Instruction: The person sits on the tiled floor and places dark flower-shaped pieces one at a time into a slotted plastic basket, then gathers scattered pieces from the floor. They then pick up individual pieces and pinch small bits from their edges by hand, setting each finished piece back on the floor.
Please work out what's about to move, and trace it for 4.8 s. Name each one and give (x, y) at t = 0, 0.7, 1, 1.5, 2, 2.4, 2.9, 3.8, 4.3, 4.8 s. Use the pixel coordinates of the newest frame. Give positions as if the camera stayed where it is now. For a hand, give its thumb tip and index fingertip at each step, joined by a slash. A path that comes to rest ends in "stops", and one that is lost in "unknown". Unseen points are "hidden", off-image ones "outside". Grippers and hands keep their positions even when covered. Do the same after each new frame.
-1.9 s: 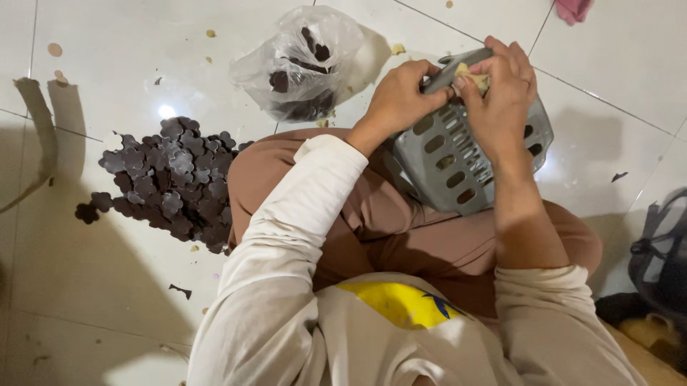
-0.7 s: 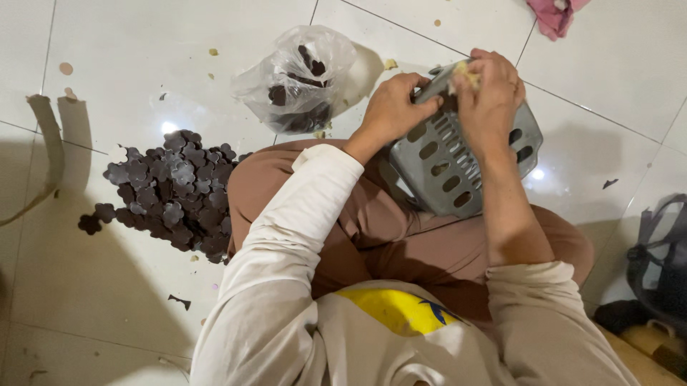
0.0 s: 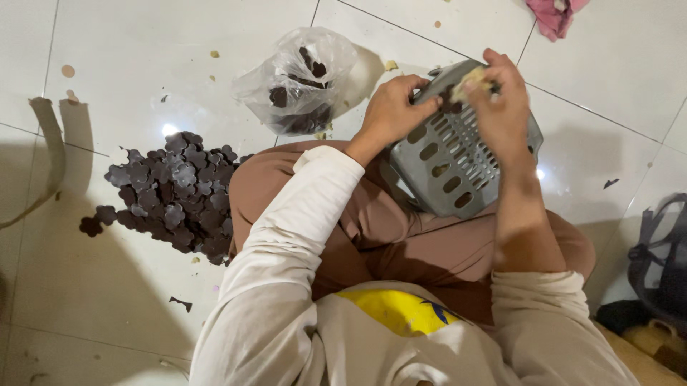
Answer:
yellow sponge piece: (471, 83) (486, 70) (484, 56) (500, 37) (498, 25) (491, 17) (447, 47) (499, 9) (450, 51) (478, 18)
dark flower-shaped piece: (451, 102) (451, 89) (426, 77) (392, 60) (383, 40) (375, 20) stops
dark flower-shaped piece: hidden hidden hidden hidden hidden (442, 53) (430, 53) (434, 41) (439, 47) (443, 51)
left hand: (439, 101)/(426, 84) (439, 93)/(427, 77) (433, 87)/(445, 60) (392, 68)/(392, 47) (432, 67)/(440, 38) (436, 75)/(451, 33) (427, 61)/(434, 28) (439, 42)/(438, 24) (433, 69)/(435, 19) (430, 64)/(444, 1)
right hand: (462, 85)/(473, 80) (482, 64)/(494, 64) (484, 49)/(491, 50) (512, 23)/(511, 28) (509, 11)/(509, 16) (501, 3)/(502, 6) (431, 53)/(443, 46) (508, 3)/outside (442, 58)/(453, 47) (480, 10)/(488, 1)

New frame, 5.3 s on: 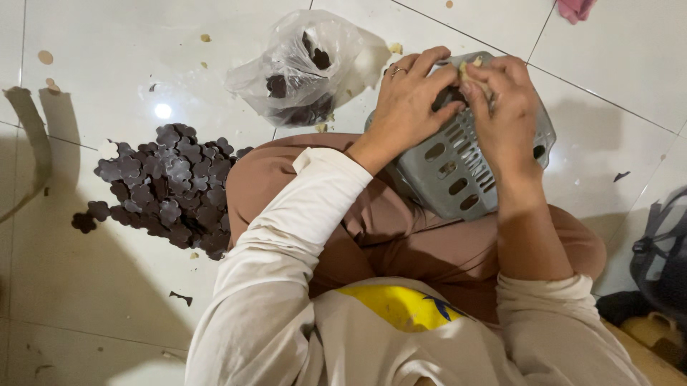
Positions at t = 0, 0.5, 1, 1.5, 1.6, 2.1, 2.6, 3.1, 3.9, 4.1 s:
yellow sponge piece: (472, 76) (498, 102) (488, 110) (483, 96) (483, 100) (505, 84) (479, 72) (472, 92) (477, 97) (481, 99)
dark flower-shaped piece: (451, 98) (462, 94) (466, 92) (462, 85) (464, 86) (466, 87) (446, 83) (442, 84) (446, 80) (438, 59)
left hand: (456, 109)/(456, 79) (457, 107)/(455, 84) (461, 105)/(459, 81) (456, 93)/(458, 77) (458, 92)/(459, 76) (453, 92)/(459, 79) (448, 88)/(445, 73) (444, 83)/(440, 75) (446, 79)/(442, 72) (432, 48)/(431, 45)
right hand: (468, 85)/(471, 73) (493, 98)/(500, 97) (490, 100)/(496, 105) (477, 95)/(486, 92) (475, 98)/(484, 98) (511, 83)/(515, 70) (473, 71)/(479, 64) (463, 91)/(469, 87) (470, 102)/(474, 95) (478, 95)/(481, 92)

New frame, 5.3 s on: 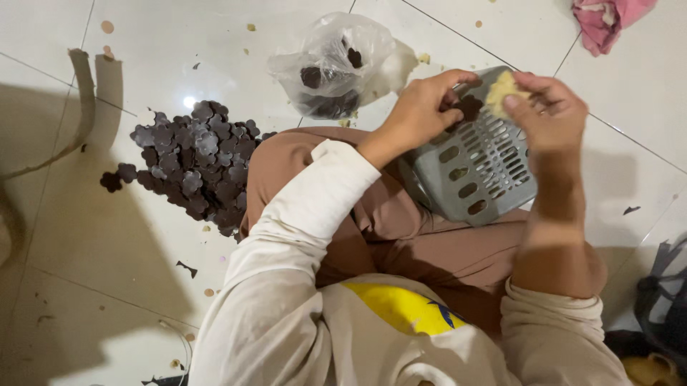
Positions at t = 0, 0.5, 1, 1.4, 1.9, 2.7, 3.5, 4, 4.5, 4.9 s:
gray slotted plastic basket: (472, 152) (472, 152) (472, 152) (472, 152) (472, 152) (472, 152) (472, 152) (485, 148) (473, 22) (459, 34)
yellow sponge piece: (501, 94) (498, 120) (496, 143) (494, 158) (495, 163) (514, 135) (412, 166) hidden hidden hidden
clear plastic bag with dark contents: (331, 68) (331, 68) (331, 68) (331, 68) (331, 68) hidden (391, 167) (293, 149) (157, 123) (157, 123)
dark flower-shaped piece: (468, 107) (457, 117) (446, 127) (437, 134) hidden hidden hidden hidden hidden hidden
left hand: (456, 117)/(472, 78) (473, 117)/(486, 80) (474, 134)/(484, 94) (439, 138)/(443, 118) (217, 173)/(219, 150) unknown
right hand: (510, 98)/(514, 79) (485, 117)/(485, 111) (479, 134)/(480, 132) (496, 157)/(498, 149) (495, 167)/(499, 156) (525, 131)/(533, 122) (436, 177)/(440, 158) (450, 234)/(455, 169) (438, 106)/(433, 55) (463, 113)/(456, 81)

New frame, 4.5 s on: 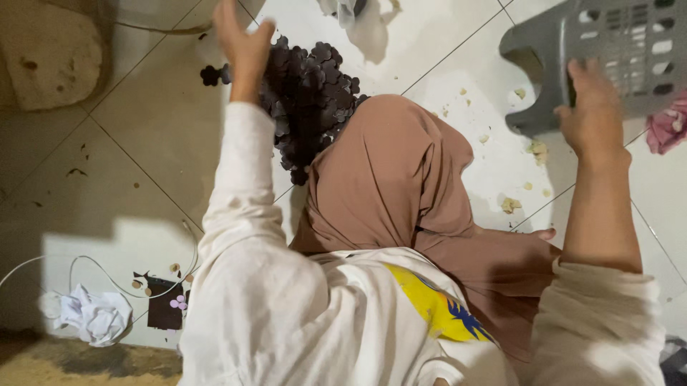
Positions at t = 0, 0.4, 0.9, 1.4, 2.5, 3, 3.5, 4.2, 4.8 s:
gray slotted plastic basket: (596, 62) (579, 56) stops
handful of dark flower-shaped pieces: hidden (288, 80) (304, 89) (346, 43) (496, 155) stops
handful of dark flower-shaped pieces: hidden hidden hidden hidden (326, 74) (326, 74) (326, 74) (354, 89) (346, 63)
left hand: (276, 23)/outside (324, 107)/(270, 47) (312, 102)/(296, 69) (347, 73)/(347, 48) (550, 171)/(546, 113) (304, 33)/(268, 11) (304, 9)/outside (362, 115)/(357, 80) (357, 79)/(360, 60)
right hand: (550, 111)/(571, 65) (569, 124)/(579, 93) (568, 164)/(570, 147) (566, 171)/(569, 154) (572, 173)/(575, 157) (573, 170)/(571, 154) (566, 155)/(564, 145) (566, 155)/(565, 143) (575, 155)/(575, 141)

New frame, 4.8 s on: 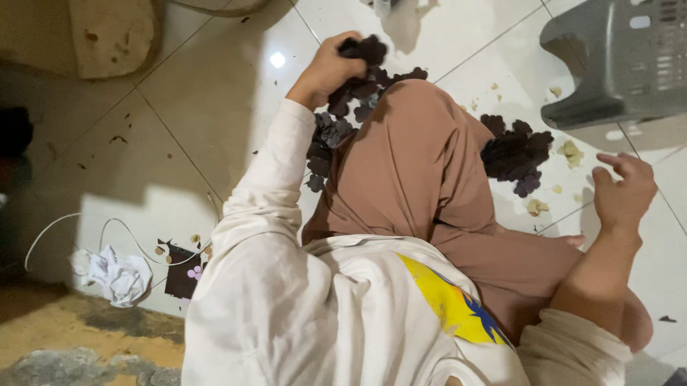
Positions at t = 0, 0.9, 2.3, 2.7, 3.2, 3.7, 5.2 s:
handful of dark flower-shaped pieces: (363, 51) (541, 144) hidden hidden hidden hidden hidden
handful of dark flower-shaped pieces: hidden (310, 109) (310, 109) (305, 68) (328, 83) (305, 80) hidden
left hand: (372, 67)/(377, 49) (543, 144)/(556, 93) (353, 130)/(294, 62) (349, 108)/(312, 34) (341, 91)/(330, 61) (325, 67)/(314, 56) (326, 153)/(281, 108)
right hand: (597, 162)/(598, 147) (606, 162)/(611, 143) (585, 147)/(588, 130) (581, 135)/(584, 116) (584, 139)/(587, 122) (582, 141)/(586, 126) (583, 142)/(584, 126)

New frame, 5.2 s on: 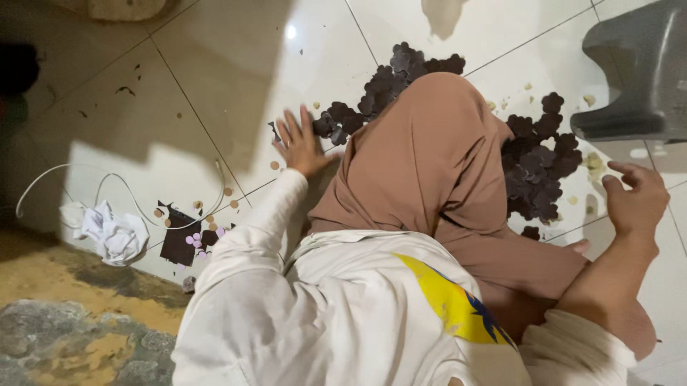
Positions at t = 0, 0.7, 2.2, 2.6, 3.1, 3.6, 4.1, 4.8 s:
handful of dark flower-shaped pieces: (399, 73) (406, 50) (547, 43) (572, 150) hidden hidden hidden hidden
small bunch of dark flower-shaped pieces: hidden hidden (457, 47) (457, 47) (457, 47) (479, 4) (435, 36) (355, 80)
left hand: (344, 150)/(305, 98) (408, 86)/(411, 25) (537, 77)/(543, 54) (586, 197)/(571, 135) outside (480, 46)/outside (430, 55)/(459, 35) (377, 101)/(373, 67)
right hand: (605, 176)/(608, 160) (598, 167)/(602, 153) (598, 159)/(604, 143) (611, 166)/(617, 149) (605, 155)/(611, 139) (591, 134)/(595, 124) (585, 138)/(590, 125) (597, 136)/(602, 118)

